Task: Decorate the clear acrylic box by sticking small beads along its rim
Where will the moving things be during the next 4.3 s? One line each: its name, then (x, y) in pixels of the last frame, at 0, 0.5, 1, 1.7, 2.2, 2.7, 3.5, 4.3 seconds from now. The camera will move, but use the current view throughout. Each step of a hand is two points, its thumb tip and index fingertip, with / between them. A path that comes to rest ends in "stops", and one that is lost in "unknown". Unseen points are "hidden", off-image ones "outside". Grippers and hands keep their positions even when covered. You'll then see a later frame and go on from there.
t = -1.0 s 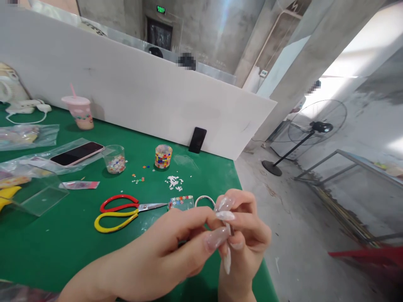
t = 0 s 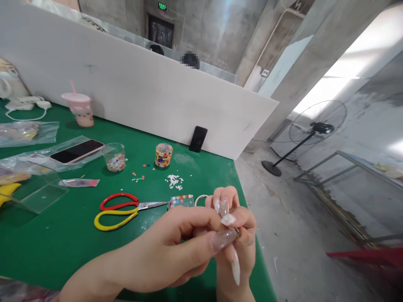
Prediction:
small bead piece: (237, 232) (235, 228) (233, 231) (228, 231) (225, 231) (228, 233) (234, 251) hidden
left hand: (234, 229)/(227, 263) (232, 226)/(223, 258) (236, 230)/(230, 263) (228, 218)/(222, 243) (228, 212)/(209, 237) (226, 228)/(201, 258) (238, 248)/(217, 282) (234, 245)/(222, 288)
right hand: (238, 235)/(228, 228) (231, 224)/(227, 225) (233, 229)/(225, 226) (231, 229)/(221, 225) (225, 236)/(216, 223) (224, 237)/(226, 225) (235, 255)/(221, 248) (233, 247)/(226, 243)

